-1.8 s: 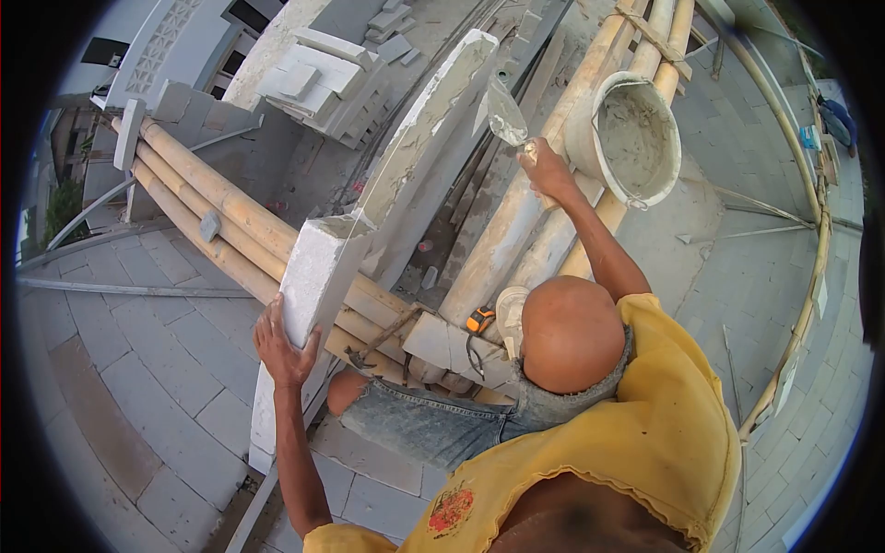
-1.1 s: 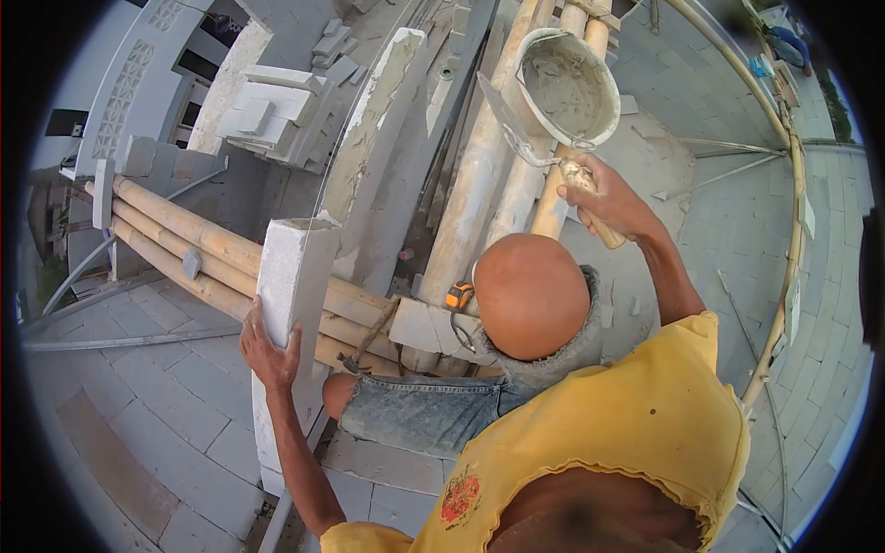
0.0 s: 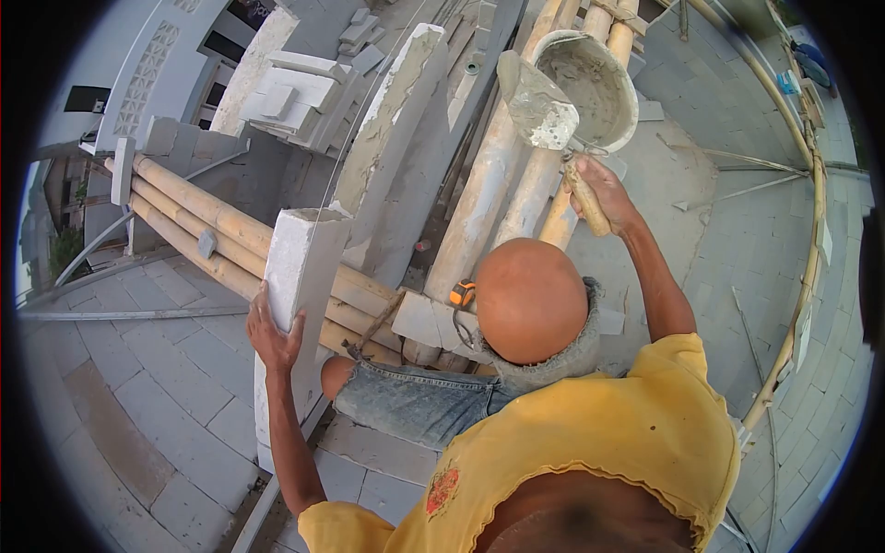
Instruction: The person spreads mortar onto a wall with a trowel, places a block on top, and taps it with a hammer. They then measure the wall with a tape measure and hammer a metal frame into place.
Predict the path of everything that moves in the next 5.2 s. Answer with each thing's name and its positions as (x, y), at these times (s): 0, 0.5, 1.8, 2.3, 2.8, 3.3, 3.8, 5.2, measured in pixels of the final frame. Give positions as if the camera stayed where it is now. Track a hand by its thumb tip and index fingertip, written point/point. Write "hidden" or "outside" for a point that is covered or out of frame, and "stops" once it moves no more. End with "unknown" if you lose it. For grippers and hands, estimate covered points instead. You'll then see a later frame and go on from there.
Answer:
metal trowel with wooden handle: (560, 141) (434, 113) (450, 39) (429, 33) (618, 134) (599, 131) stops
left hand: (300, 315)/(263, 284) (300, 315)/(263, 284) (299, 316)/(261, 285) (296, 317)/(260, 285) (299, 315)/(262, 284) (301, 351)/(260, 301) outside outside/(527, 529)
right hand: (580, 156)/(564, 165) (453, 124)/(450, 112) (458, 40)/(459, 33) (432, 31)/(432, 31) (646, 164)/(649, 136) (628, 266)/(606, 216) (657, 548)/(665, 522) (621, 530)/(650, 513)

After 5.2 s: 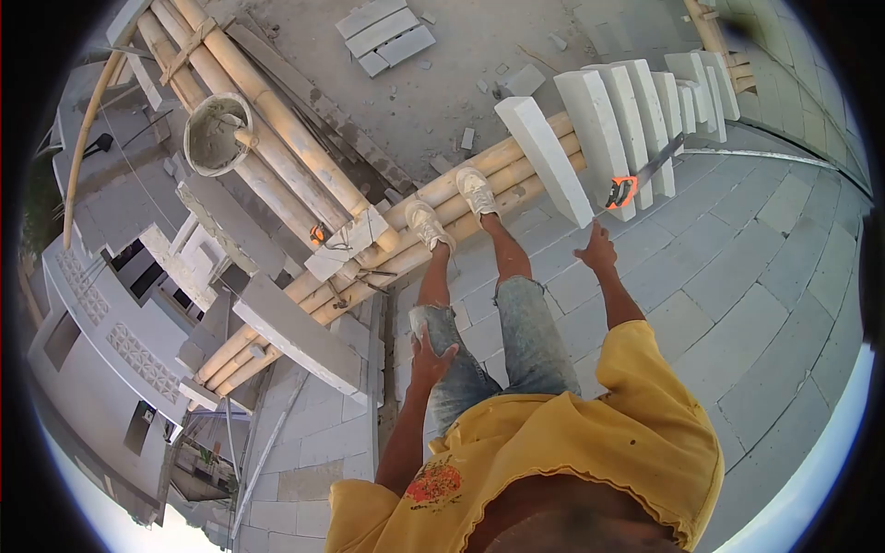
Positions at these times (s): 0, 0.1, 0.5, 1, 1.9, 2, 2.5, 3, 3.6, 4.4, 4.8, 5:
white concrete block: (545, 159) (545, 159) (536, 149) (512, 159) (477, 199) (483, 201) (388, 187) (148, 247) (124, 328) (176, 270) (185, 257) (187, 256)
left hand: (456, 346)/(421, 321) (453, 338)/(416, 315) (435, 327)/(405, 311) (448, 355)/(424, 346) (512, 509)/(488, 516) (511, 510)/(487, 516) (498, 512)/(474, 519) (464, 517)/(463, 516) (346, 368)/(380, 347) (349, 288)/(400, 270) (351, 304)/(399, 288) (349, 302)/(396, 285)
right hand: (575, 256)/(597, 219) (575, 227)/(596, 193) (547, 178)/(566, 147) (529, 179)/(541, 155) (545, 233)/(548, 164) (546, 233)/(547, 162) (474, 209)/(460, 131) (160, 250)/(124, 201) (102, 315)/(98, 327) (163, 262)/(162, 281) (174, 251)/(173, 268) (178, 250)/(178, 269)

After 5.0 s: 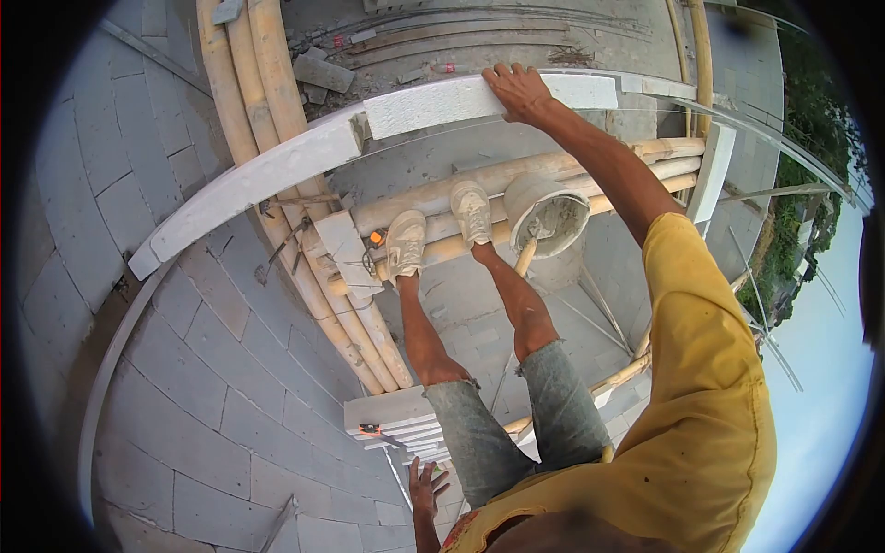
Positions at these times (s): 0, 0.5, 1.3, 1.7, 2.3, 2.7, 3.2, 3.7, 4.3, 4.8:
white concrete block: (484, 95) (468, 107) (467, 108) (465, 105) stops
claw hammer with wooden handle: (297, 202) (297, 202) (297, 202) (297, 202) (297, 202) (297, 202) (304, 201) (279, 205) (198, 222) (431, 216)
left hand: (428, 466)/(415, 460) (429, 465)/(418, 460) (428, 444)/(417, 438) (413, 456)/(400, 446) (385, 421)/(356, 406) (289, 291)/(279, 275) (297, 217)/(301, 199) (295, 219)/(290, 205) (212, 223)/(200, 201) (437, 170)/(451, 181)
right hand: (510, 113)/(488, 74) (494, 119)/(470, 83) (487, 117)/(463, 82) (493, 115)/(469, 91) (493, 116)/(468, 89) (499, 118)/(466, 92) (503, 116)/(469, 91) (493, 122)/(469, 94) (385, 193)/(412, 153) (426, 246)/(462, 227)

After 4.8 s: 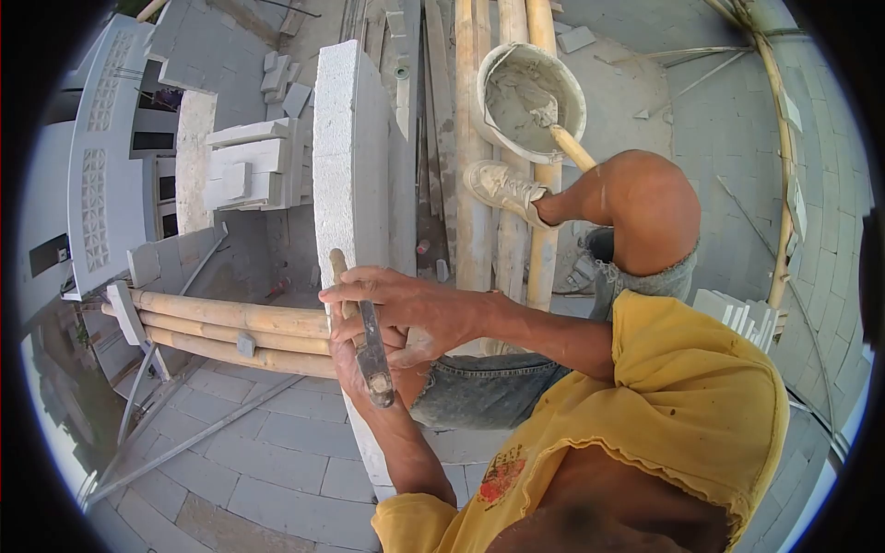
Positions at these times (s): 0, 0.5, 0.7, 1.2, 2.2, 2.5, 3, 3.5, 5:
claw hammer with wooden handle: (364, 332) (443, 252) (444, 255) (425, 235) (407, 195) (432, 196) (356, 230) (363, 222) (336, 247)
left hand: (324, 305)/(341, 291) (375, 295)/(320, 272) (371, 293)/(319, 275) (370, 293)/(323, 276) (368, 291)/(327, 273) (358, 289)/(315, 278) (345, 294)/(314, 285) (348, 292)/(316, 284) (338, 265)/(311, 256)
right hand: (384, 360)/(340, 339) (416, 217)/(422, 230) (430, 234)/(431, 243) (417, 225)/(423, 228) (397, 194)/(403, 193) (421, 203)/(435, 176) (381, 253)/(363, 218) (384, 239)/(366, 204) (373, 275)/(352, 235)

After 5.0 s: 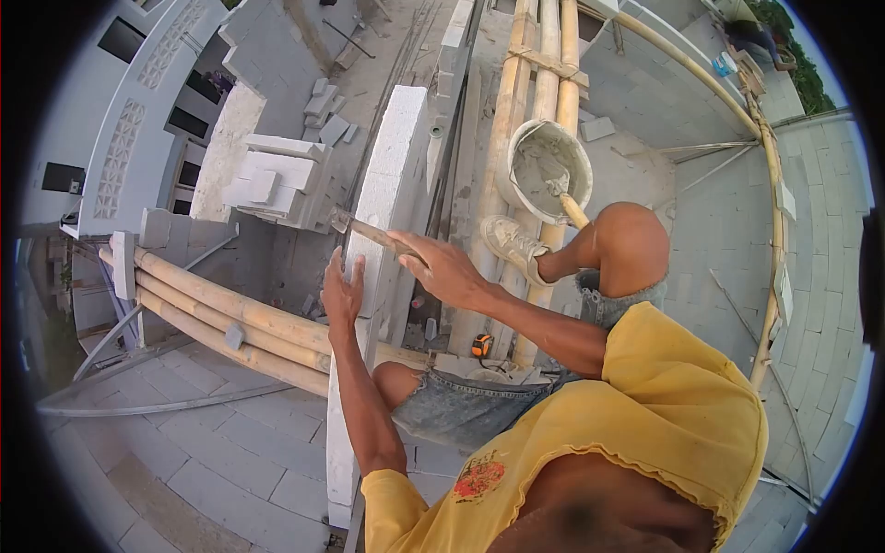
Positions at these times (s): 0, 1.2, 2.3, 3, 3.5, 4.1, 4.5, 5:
claw hammer with wooden handle: (379, 238) (373, 281) (431, 241) (366, 258) (384, 259) (378, 295) (387, 232) (395, 214)
left hand: (365, 265)/(341, 254) (355, 316)/(338, 298) (374, 273)/(342, 256) (372, 278)/(341, 259) (358, 306)/(334, 294) (368, 308)/(347, 296) (366, 307)/(344, 298) (360, 306)/(336, 293)
right hand: (404, 267)/(395, 231) (407, 310)/(389, 281) (429, 229)/(419, 240) (398, 287)/(393, 247) (408, 279)/(406, 253) (406, 315)/(400, 288) (405, 257)/(406, 230) (414, 230)/(416, 214)

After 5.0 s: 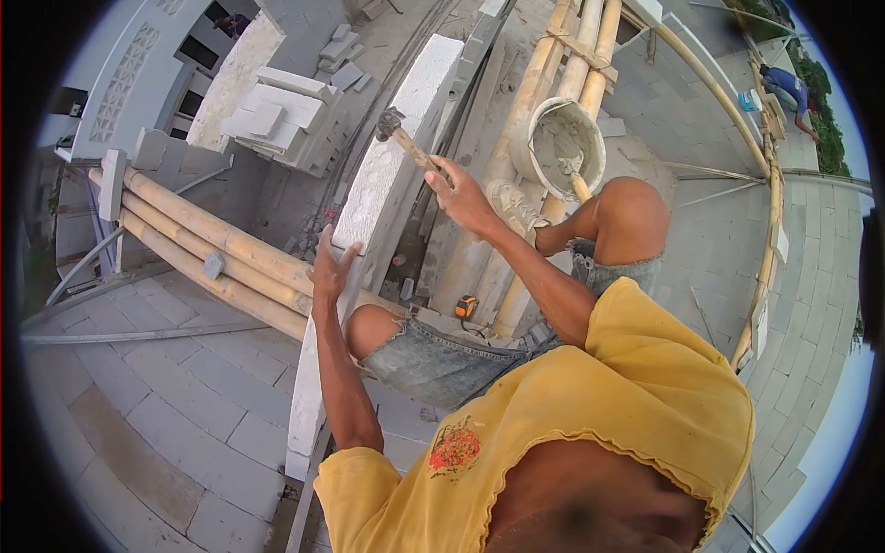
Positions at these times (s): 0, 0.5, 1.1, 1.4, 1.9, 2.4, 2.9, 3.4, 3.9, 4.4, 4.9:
white mortar bucket: (559, 148) (559, 148) (559, 148) (559, 148) (559, 148) (562, 140) (563, 143) (649, 164) (691, 208) (711, 177) (719, 188)
claw hammer with wooden handle: (415, 151) (433, 177) (576, 128) (448, 152) (273, 239) (172, 225) (270, 363) (312, 549) outside hidden hidden
left hand: (355, 243)/(332, 226) (374, 206)/(348, 187) (375, 209)/(343, 187) (449, 169)/(458, 139) (279, 201)/(264, 182) (185, 191)/(177, 180) (295, 378)/(285, 357) outside/(341, 540) outside unknown
right hand: (432, 169)/(434, 156) (443, 167)/(426, 174) (570, 174)/(561, 161) (475, 227)/(486, 166) (642, 138)/(645, 120) (534, 156)/(529, 147) (613, 112)/(611, 105) (720, 136)/(714, 139) (766, 181)/(760, 184) (792, 166)/(786, 170) (801, 164)/(795, 166)

